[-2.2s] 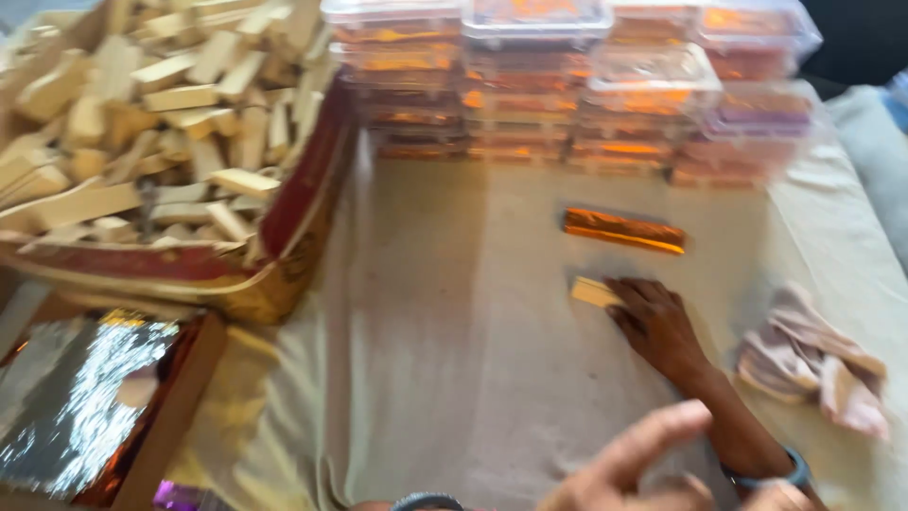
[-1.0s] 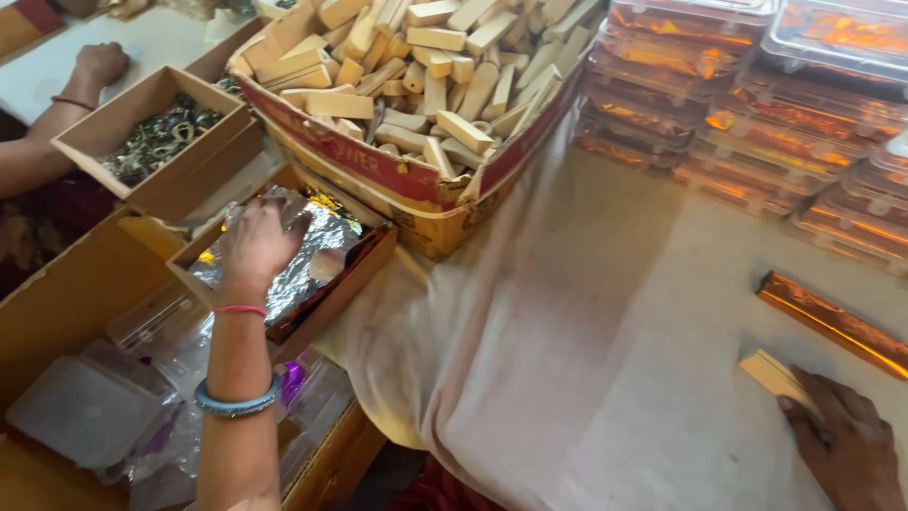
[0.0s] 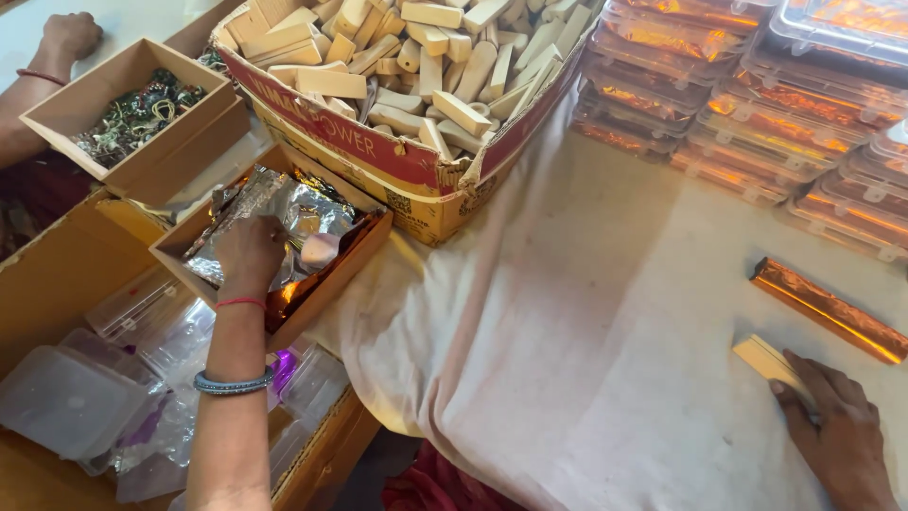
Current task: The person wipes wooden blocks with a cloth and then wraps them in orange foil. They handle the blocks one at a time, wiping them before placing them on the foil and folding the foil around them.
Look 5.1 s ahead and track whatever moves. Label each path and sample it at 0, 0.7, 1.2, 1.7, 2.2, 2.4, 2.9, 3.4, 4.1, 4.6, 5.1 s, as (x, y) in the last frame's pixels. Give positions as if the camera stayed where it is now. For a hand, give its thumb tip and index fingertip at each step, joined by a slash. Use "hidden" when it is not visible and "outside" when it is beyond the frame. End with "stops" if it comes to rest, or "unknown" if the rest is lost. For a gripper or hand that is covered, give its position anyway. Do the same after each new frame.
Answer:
pale wooden block: (770, 365) (771, 363) (772, 360) (770, 357) (795, 356) (821, 363) (890, 393) outside outside outside (821, 383)
orange and silver foil sheet: (272, 227) (268, 227) (272, 219) (215, 186) (464, 293) (607, 342) (671, 382) (680, 408) (692, 387) (708, 413) (708, 426)
left hand: (280, 238)/(282, 235) (295, 240)/(297, 239) (299, 224)/(277, 207) (189, 194)/(187, 191) (405, 214)/(402, 198) (534, 254)/(540, 233) (692, 389)/(719, 373) (710, 466)/(734, 402) (694, 432)/(736, 409) outside/(745, 443) outside/(752, 463)
right hand: (781, 390)/(792, 358) (782, 388)/(795, 357) (783, 385)/(796, 352) (782, 383)/(796, 353) (779, 383)/(793, 352) (772, 383)/(786, 350) (779, 392)/(792, 356) (791, 395)/(805, 361) (797, 396)/(823, 364) (845, 406)/(876, 388) (739, 398)/(748, 371)

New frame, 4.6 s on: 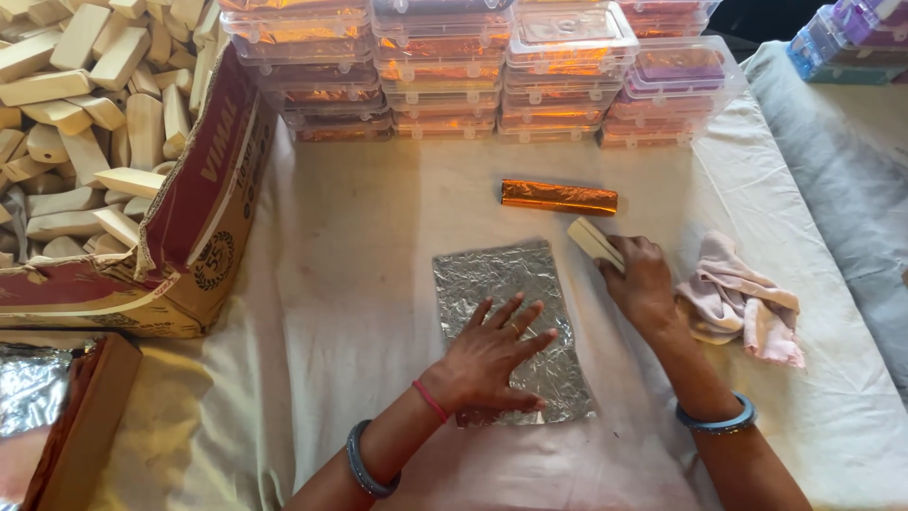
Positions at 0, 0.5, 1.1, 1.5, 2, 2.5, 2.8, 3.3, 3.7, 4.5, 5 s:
pale wooden block: (597, 246) (498, 289) (496, 292) (536, 286) (536, 286) (536, 286) (536, 286) hidden hidden hidden hidden
orange and silver foil sheet: (511, 329) (516, 340) (520, 341) (521, 343) (546, 337) (548, 344) (549, 350) (550, 355) (546, 356) (543, 350) (555, 326)
left hand: (544, 408)/(550, 332) (545, 419)/(558, 347) (545, 434)/(557, 355) (545, 433)/(559, 355) (565, 426)/(581, 350) (568, 428)/(580, 354) (567, 428)/(581, 355) (535, 316)/(538, 285) (519, 307)/(526, 296) (518, 319)/(519, 314) (523, 293)/(523, 270)
right hand: (599, 261)/(609, 237) (530, 301)/(527, 276) (531, 304)/(524, 281) (543, 268)/(544, 250) (571, 263)/(572, 246) (575, 284)/(570, 276) (577, 305)/(573, 293) (577, 317)/(573, 307) (580, 319)/(574, 311) (576, 307)/(574, 284) (577, 304)/(577, 282)

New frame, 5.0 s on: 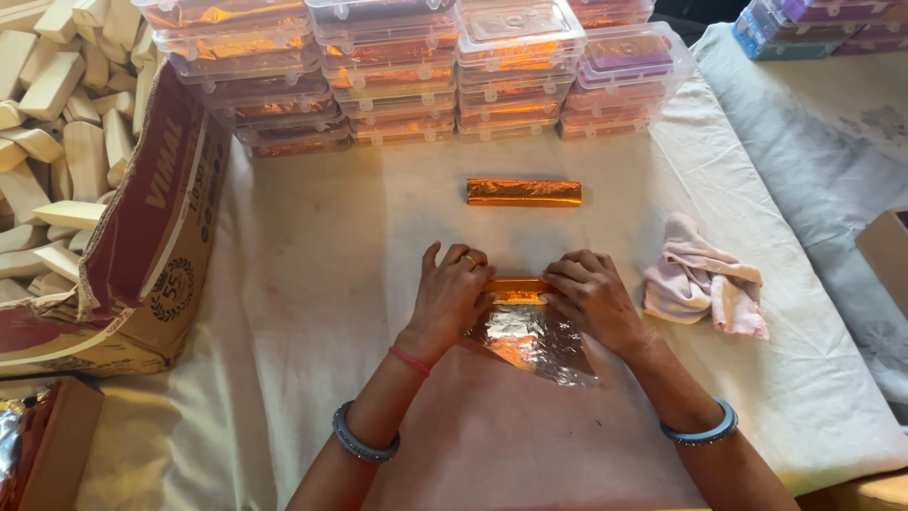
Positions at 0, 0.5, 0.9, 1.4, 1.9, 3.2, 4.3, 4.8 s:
left hand: (494, 293)/(492, 270) (497, 291)/(493, 269) (494, 291)/(495, 267) (488, 293)/(495, 272) (490, 292)/(495, 275) (495, 295)/(496, 272) (492, 303)/(497, 271) (538, 369)/(525, 333)
right hand: (548, 300)/(546, 277) (551, 291)/(552, 264) (562, 288)/(558, 257) (591, 262)/(584, 254) (588, 265)/(582, 252) (575, 269)/(572, 245) (537, 291)/(529, 270) (535, 293)/(530, 269)

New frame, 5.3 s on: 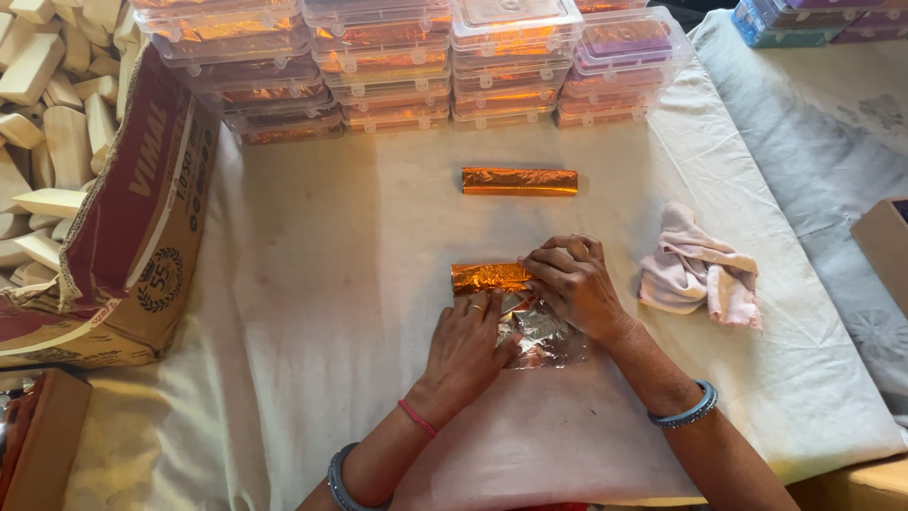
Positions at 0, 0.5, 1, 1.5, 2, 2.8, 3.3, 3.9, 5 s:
orange and silver foil sheet: (518, 309) (518, 308) (517, 306) (515, 305) (514, 305) (513, 301) (510, 300) (511, 303) (506, 272)
left hand: (520, 340)/(499, 291) (524, 336)/(508, 298) (539, 374)/(537, 338) (547, 384)/(538, 338) (546, 388)/(536, 338) (544, 382)/(533, 327) (542, 379)/(535, 328) stops
right hand: (533, 285)/(525, 260) (533, 288)/(527, 269) (529, 284)/(529, 265) (529, 296)/(527, 285) (528, 294)/(522, 269) (539, 288)/(535, 260) (535, 286)/(535, 270) (533, 299)/(529, 277) (533, 275)/(527, 261)

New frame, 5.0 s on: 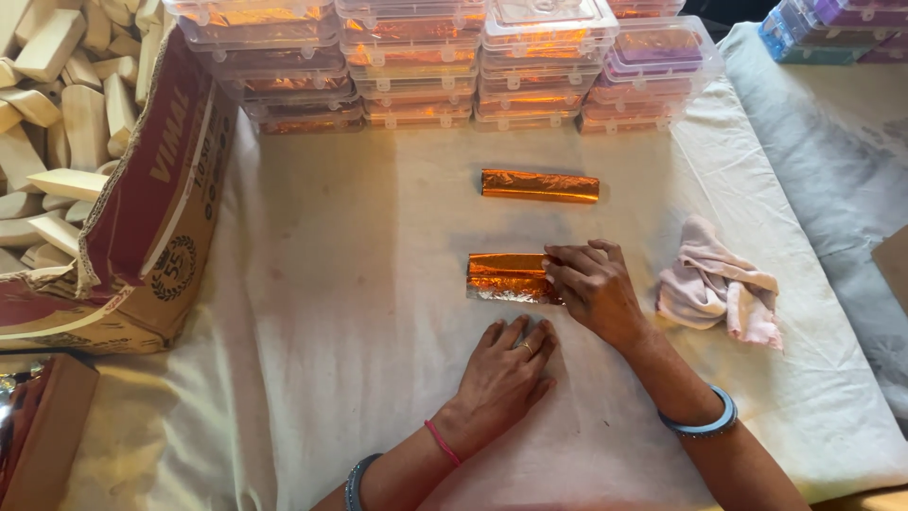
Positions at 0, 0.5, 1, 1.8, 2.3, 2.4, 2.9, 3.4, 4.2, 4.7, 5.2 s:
orange and silver foil sheet: (524, 275) (518, 283) (517, 288) (530, 211) (534, 214) (538, 216) (545, 212) stops
left hand: (550, 381)/(548, 333) (549, 382)/(547, 334) (555, 399)/(541, 384) (552, 402)/(538, 385) (552, 402)/(541, 383) (552, 404)/(543, 384) (554, 409)/(545, 397) (550, 408)/(544, 398) outside unknown
right hand: (553, 280)/(548, 265) (540, 296)/(540, 282) (538, 306)/(529, 280) (548, 229)/(540, 213) (567, 233)/(561, 210) (591, 240)/(587, 216) (604, 242)/(609, 228) (609, 242)/(614, 227) (605, 240)/(614, 231) (606, 243)/(611, 227) (607, 238)/(611, 218)

